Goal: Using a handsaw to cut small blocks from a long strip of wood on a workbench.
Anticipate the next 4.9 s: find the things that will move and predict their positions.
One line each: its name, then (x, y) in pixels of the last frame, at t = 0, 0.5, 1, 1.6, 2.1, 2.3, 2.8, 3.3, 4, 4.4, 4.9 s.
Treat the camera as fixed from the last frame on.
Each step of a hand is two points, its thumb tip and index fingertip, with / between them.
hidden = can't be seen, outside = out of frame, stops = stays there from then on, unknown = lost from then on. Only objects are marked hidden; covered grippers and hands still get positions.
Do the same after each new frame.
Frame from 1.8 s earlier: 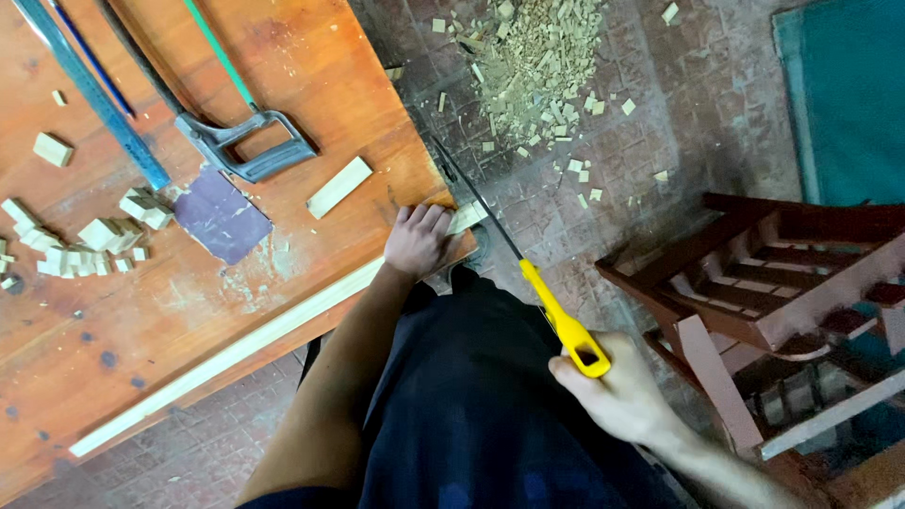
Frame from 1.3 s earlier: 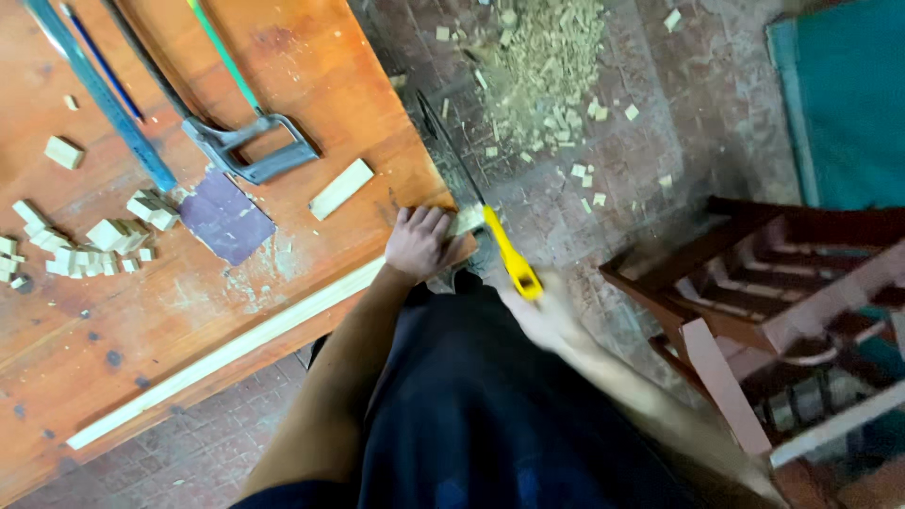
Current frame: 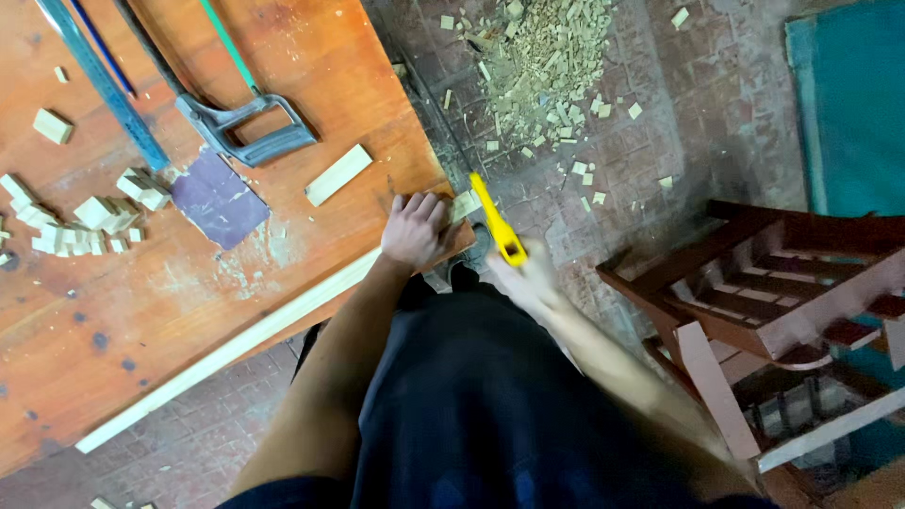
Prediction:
yellow-handled hacksaw: (474, 177) (460, 160) (520, 231) (504, 233) (469, 162) (501, 210) (480, 195) (361, 107) outside outside (319, 17)
grey-handled hacksaw: (202, 62) (202, 62) (202, 62) (202, 62) (202, 62) (202, 62) (202, 62) (202, 62) (202, 62) (185, 26) (195, 28)
long pale wood strip: (279, 322) (276, 320) (277, 317) (274, 316) (269, 314) (279, 317) (275, 315) (235, 315) (253, 312) stops
left hand: (455, 224)/(440, 214) (458, 227)/(445, 212) (455, 226)/(443, 214) (457, 227)/(442, 215) (458, 226)/(443, 214) (456, 225)/(441, 214) (446, 231)/(436, 214) (422, 243)/(410, 236) (299, 170)/(292, 166) (216, 137)/(178, 139) (197, 107)/(163, 101)
right hand: (489, 258)/(499, 269) (476, 237)/(494, 255) (546, 329)/(556, 354) (527, 335)/(537, 344) (486, 242)/(497, 256) (516, 305)/(527, 322) (489, 314)/(498, 333) (372, 221)/(388, 219) (304, 140)/(324, 116) (300, 140)/(319, 116) (248, 170)/(224, 141)

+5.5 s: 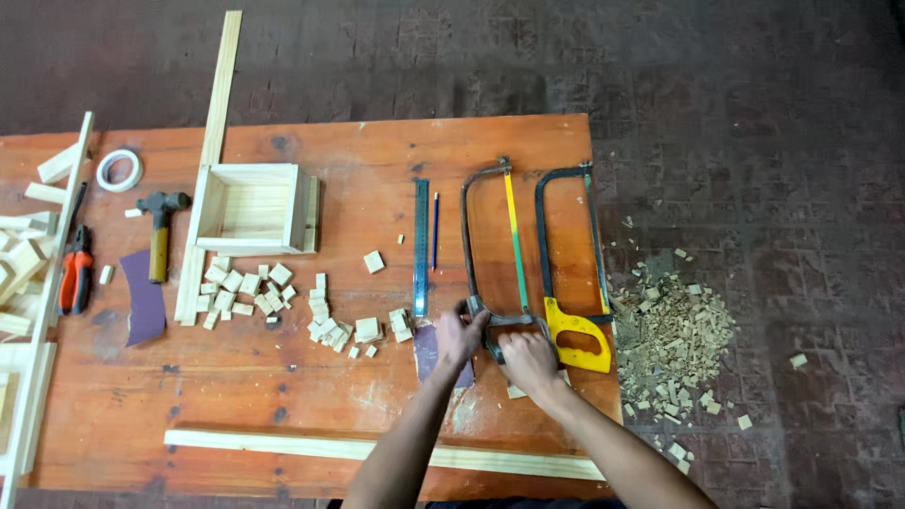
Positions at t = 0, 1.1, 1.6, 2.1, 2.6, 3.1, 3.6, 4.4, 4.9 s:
grey-handled hacksaw: (496, 263) (713, 444) outside (705, 487) (690, 477) (696, 472) (701, 458) (672, 435) (681, 451)
long pale wood strip: (382, 452) (383, 447) (402, 438) (403, 438) (401, 449) (396, 444) (397, 447) stops
left hand: (487, 313)/(476, 303) outside/(641, 464) (667, 487)/(641, 462) (637, 484)/(638, 455) (637, 472)/(634, 452) (635, 470)/(638, 448) (637, 469)/(637, 448) (644, 477)/(635, 458) (641, 476)/(634, 457)
right hand: (503, 358)/(504, 346) outside outside outside outside outside outside outside outside

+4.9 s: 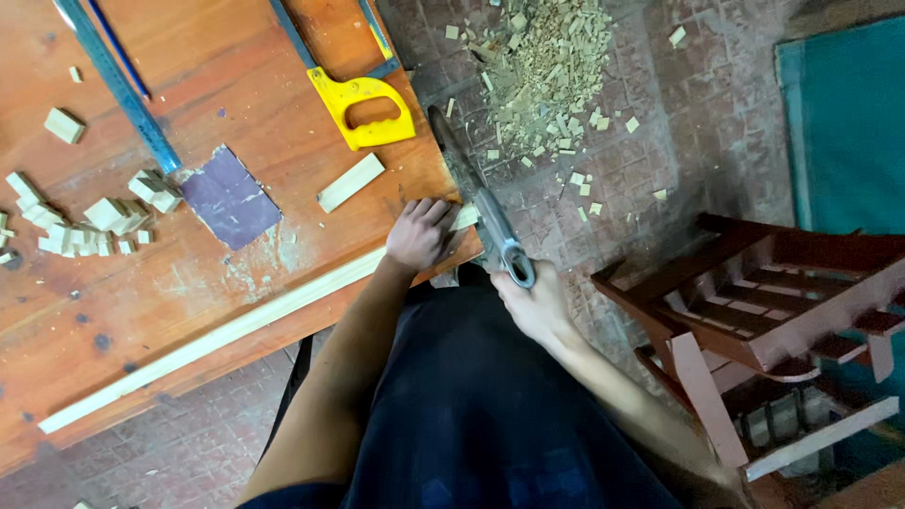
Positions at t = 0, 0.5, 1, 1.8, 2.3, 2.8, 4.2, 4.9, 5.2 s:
grey-handled hacksaw: (479, 195) (475, 178) (482, 198) (488, 196) (474, 178) (480, 186) (480, 178) (470, 165) (478, 172)
long pale wood strip: (262, 318) (261, 314) (266, 321) (274, 325) (273, 322) (259, 307) (260, 308) (259, 317) (274, 332)
right hand: (495, 277)/(509, 300) (494, 258)/(508, 272) (501, 284)/(510, 299) (513, 284)/(518, 304) (495, 254)/(502, 272) (500, 265)/(507, 281) (487, 252)/(490, 268) (476, 214)/(481, 234) (486, 249)/(492, 264)

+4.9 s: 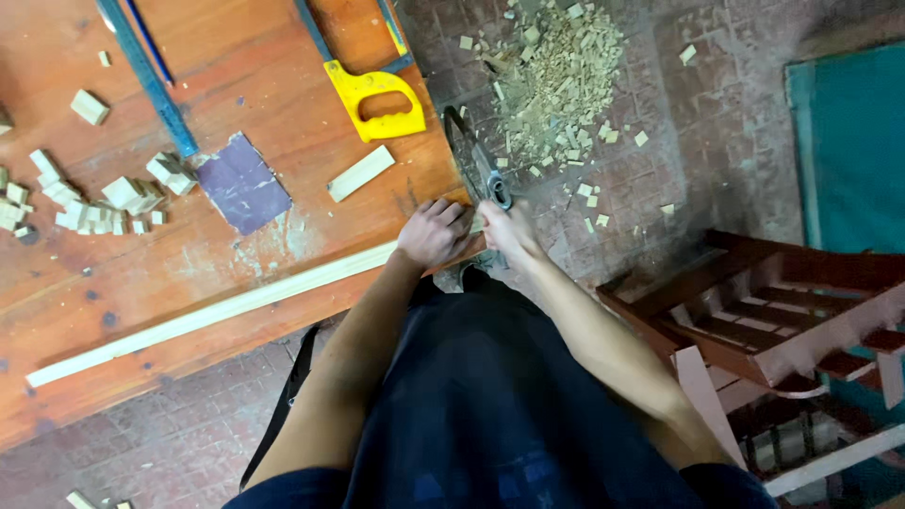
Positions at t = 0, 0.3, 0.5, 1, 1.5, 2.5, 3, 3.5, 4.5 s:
grey-handled hacksaw: (477, 158) (483, 165) (493, 183) (503, 193) (498, 183) (499, 192) (470, 147) (497, 195) (477, 159)
long pale wood strip: (262, 298) (275, 314) (274, 309) (268, 299) (271, 291) (280, 309) (272, 301) (281, 309) (282, 310)
left hand: (472, 236)/(461, 226) (474, 230)/(463, 212) (472, 231)/(462, 213) (469, 232)/(461, 221) (477, 226)/(466, 215) stops
right hand: (480, 207)/(484, 227) (489, 241)/(494, 256) (502, 267)/(509, 284) (514, 268)/(526, 293) (508, 257)/(517, 277) (516, 273)/(523, 295) (487, 206)/(499, 224) (523, 280)/(529, 294) (491, 230)/(496, 246)

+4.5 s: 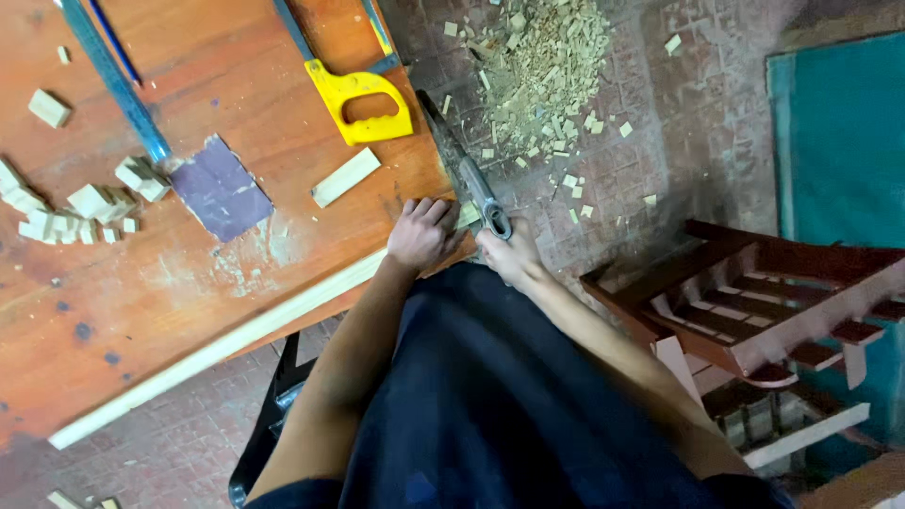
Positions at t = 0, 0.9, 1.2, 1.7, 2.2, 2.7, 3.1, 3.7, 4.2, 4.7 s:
grey-handled hacksaw: (465, 165) (464, 158) (470, 168) (486, 190) (461, 157) (494, 201) (463, 157) (498, 206) (469, 161) (500, 206)
long pale wood strip: (266, 324) (257, 310) (257, 315) (262, 313) (257, 313) (263, 308) (261, 310) (264, 302) (263, 307) (276, 305)
right hand: (480, 237)/(485, 253) (472, 212)/(480, 231) (484, 225)/(494, 246) (502, 272)/(509, 291) (474, 214)/(479, 231) (508, 286)/(513, 306) (471, 213)/(478, 233) (511, 293)/(518, 310) (470, 200)/(480, 228) (518, 289)/(523, 306)

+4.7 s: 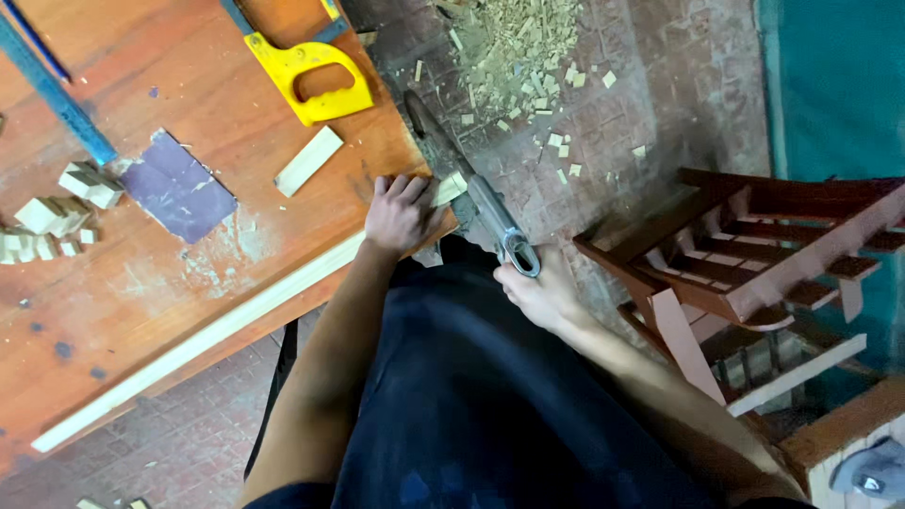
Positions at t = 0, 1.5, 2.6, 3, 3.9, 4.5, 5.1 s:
grey-handled hacksaw: (472, 184) (468, 185) (435, 143) (462, 172) (468, 175) (454, 164) (479, 191)
long pale wood strip: (252, 312) (260, 330) (234, 325) (237, 321) (234, 307) (225, 309) (250, 322)
right hand: (500, 270)/(506, 287) (482, 261)/(507, 283) (447, 192)/(454, 211) (482, 243)/(494, 264) (481, 245)/(491, 262) (462, 219)/(472, 235) (501, 275)/(513, 296)

